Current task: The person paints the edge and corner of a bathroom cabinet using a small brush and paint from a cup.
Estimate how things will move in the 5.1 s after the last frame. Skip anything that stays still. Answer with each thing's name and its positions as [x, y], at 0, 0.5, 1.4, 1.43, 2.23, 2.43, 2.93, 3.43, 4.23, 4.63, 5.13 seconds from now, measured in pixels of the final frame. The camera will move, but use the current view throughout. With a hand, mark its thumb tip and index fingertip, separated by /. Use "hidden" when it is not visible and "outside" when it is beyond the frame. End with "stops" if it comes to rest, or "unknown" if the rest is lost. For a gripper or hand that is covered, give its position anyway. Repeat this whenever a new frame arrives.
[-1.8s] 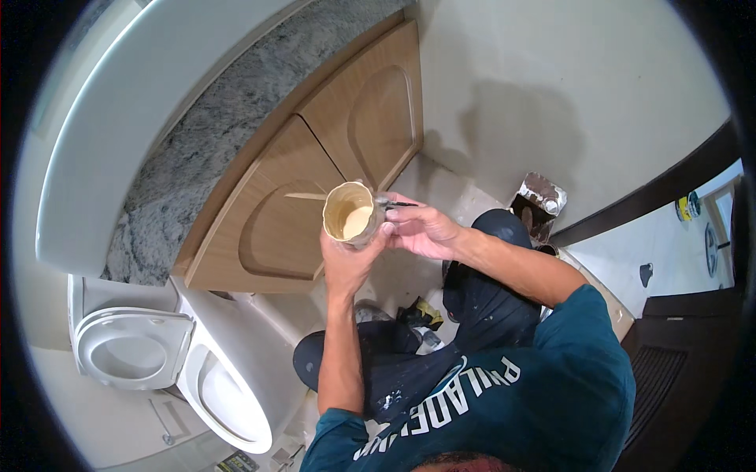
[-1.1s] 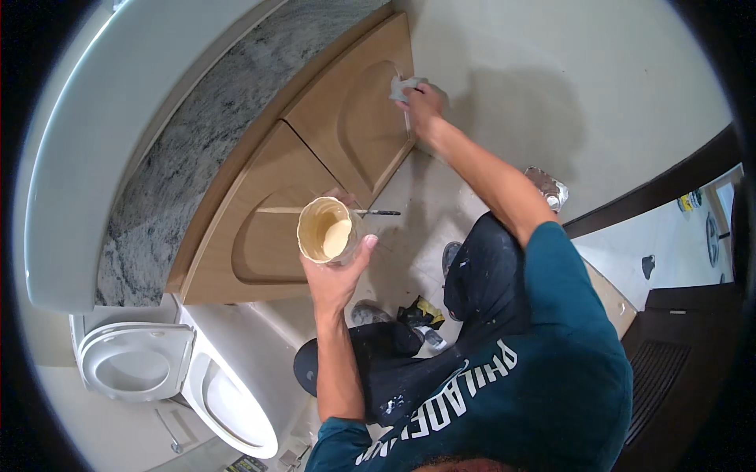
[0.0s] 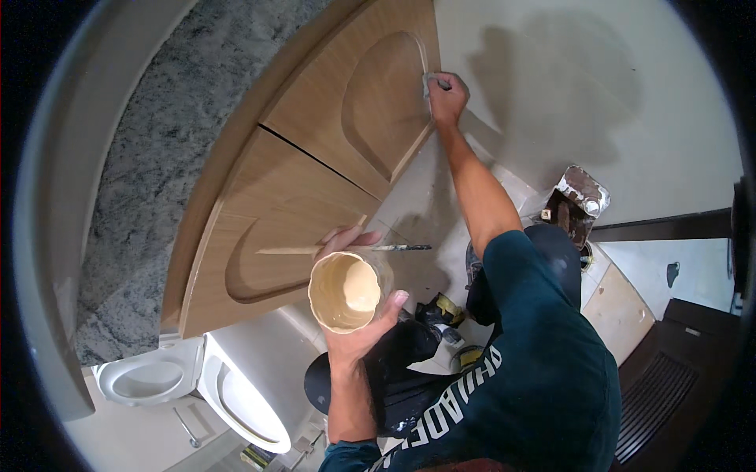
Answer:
small cup of beige paint: [348, 290] [357, 292] [365, 281] [355, 286] [343, 307] [348, 293] [350, 298] [348, 300] [342, 300] [343, 307] [352, 301]
thin paintbrush with dark-ended handle: [344, 249] [350, 249] [361, 242] [352, 248] [341, 264] [348, 253] [352, 256] [353, 255] [350, 251] [349, 260] [356, 255]
small gray rag: [431, 84] [434, 89] [447, 77] [433, 77] [402, 14] [444, 34] [400, 24] [449, 80] [439, 117] [414, 54] [430, 111]
left hand: [409, 292]/[352, 229] [418, 295]/[360, 227] [422, 294]/[366, 225] [412, 298]/[355, 233] [407, 307]/[341, 240] [407, 301]/[344, 236] [411, 300]/[351, 236] [409, 302]/[346, 235] [404, 294]/[337, 235] [402, 304]/[338, 244] [416, 305]/[350, 237]
right hand: [431, 78]/[437, 77] [433, 80]/[441, 81] [420, 76]/[428, 60] [409, 81]/[417, 65] [387, 41]/[401, 10] [425, 47]/[437, 27] [385, 59]/[394, 23] [423, 93]/[444, 69] [427, 122]/[434, 111] [395, 81]/[406, 54] [404, 106]/[422, 91]

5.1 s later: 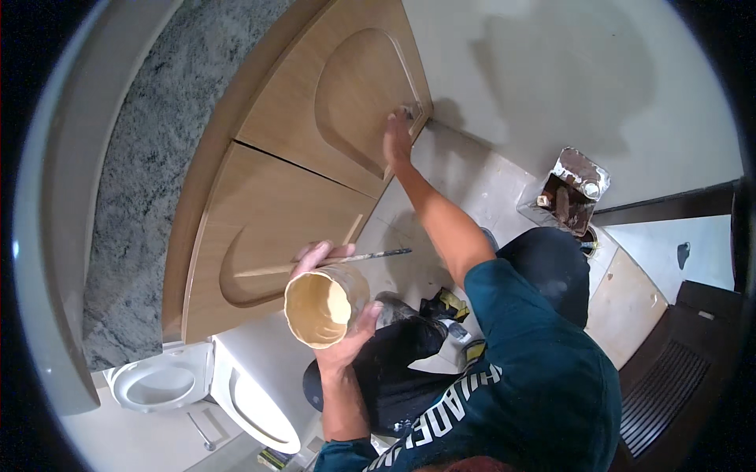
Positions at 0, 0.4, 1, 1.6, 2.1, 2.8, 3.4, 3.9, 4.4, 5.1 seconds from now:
small cup of beige paint: [324, 304] [335, 299] [346, 288] [335, 307] [337, 308] [333, 318] [337, 325] [346, 314] [348, 305] [369, 277]
thin paintbrush with dark-ended handle: [324, 262] [338, 252] [352, 239] [332, 264] [335, 263] [322, 277] [321, 284] [331, 275] [333, 270] [334, 253]
small gray rag: [406, 112] [427, 86] [444, 82] [393, 81] [407, 122] [363, 19] outside outside outside [378, 106]
left hand: [385, 305]/[319, 246] [398, 297]/[330, 237] [397, 300]/[331, 237] [395, 309]/[329, 249] [398, 308]/[330, 249] [393, 318]/[327, 260] [396, 325]/[331, 266] [406, 319]/[344, 260] [409, 311]/[350, 252] [416, 303]/[371, 244]
right hand: [380, 111]/[396, 93] [405, 93]/[424, 77] [392, 98]/[401, 83] [392, 89]/[395, 73] [395, 116]/[403, 114] [362, 29]/[366, 5] [374, 9]/outside [380, 0]/outside [369, 3]/outside [385, 99]/[384, 94]

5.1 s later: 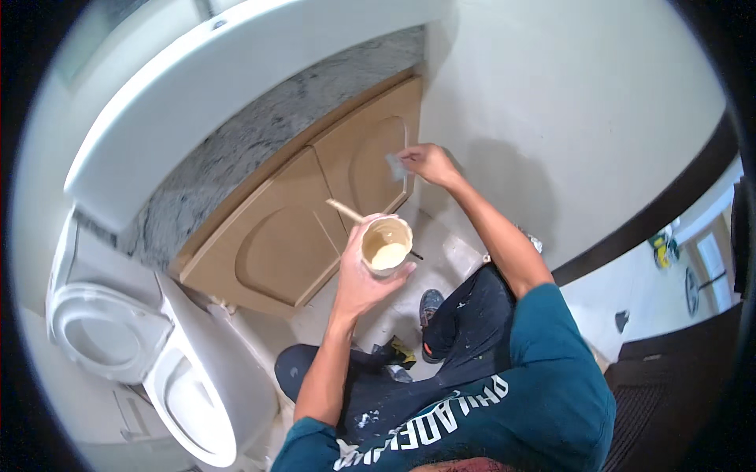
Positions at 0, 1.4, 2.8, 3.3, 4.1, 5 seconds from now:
small cup of beige paint: [386, 245] [393, 239] [381, 223] stops
thin paintbrush with dark-ended handle: [369, 224] [425, 147] [416, 186] [413, 190] [410, 193] [475, 90]
left hand: [414, 267]/[393, 225] [414, 256]/[387, 222] [384, 239]/[370, 207] [387, 240]/[370, 207] [386, 240]/[371, 209] [389, 235]/[368, 209]
right hand: [403, 161]/[402, 158] [471, 177]/[449, 155] [406, 183]/[415, 175] [398, 190]/[413, 182] [394, 195]/[407, 186] [476, 79]/[472, 86]

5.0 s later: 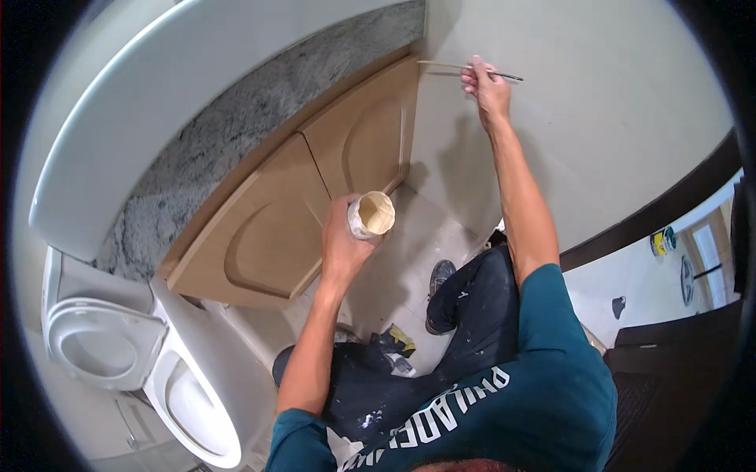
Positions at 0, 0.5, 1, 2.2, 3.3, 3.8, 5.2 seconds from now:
thin paintbrush with dark-ended handle: [471, 70] [463, 68] [453, 62] [457, 63] [459, 68] stops
right hand: [473, 59]/[468, 66] [459, 58]/[456, 64] [454, 57]/[450, 60] [456, 57]/[452, 62] [456, 62]/[453, 65] stops

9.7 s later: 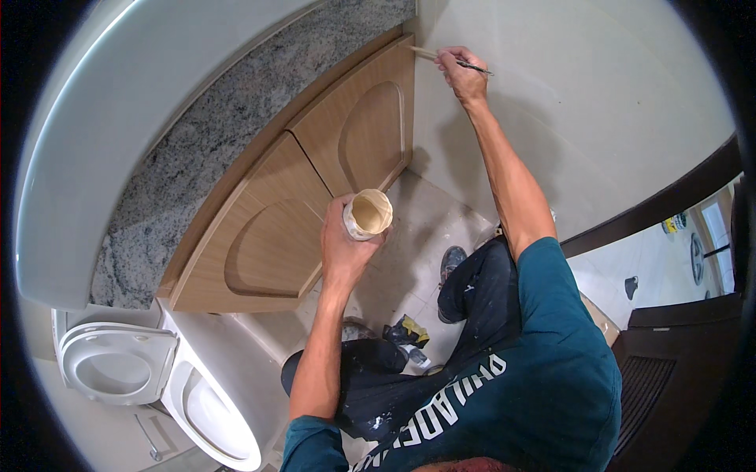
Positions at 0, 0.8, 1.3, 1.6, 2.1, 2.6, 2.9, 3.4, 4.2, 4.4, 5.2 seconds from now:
thin paintbrush with dark-ended handle: [451, 60] [451, 59] [451, 59] [452, 60] [449, 62] [445, 63] [448, 63] [445, 62] [449, 68] [429, 82] [403, 78]
right hand: [440, 52]/[438, 53] [439, 52]/[437, 52] [439, 51]/[437, 53] [439, 53]/[437, 52] [435, 54]/[434, 55] [433, 54]/[432, 56] [433, 55]/[433, 55] [432, 55]/[431, 53] [445, 56]/[431, 60] [427, 65]/[414, 65] [395, 64]/[393, 62]

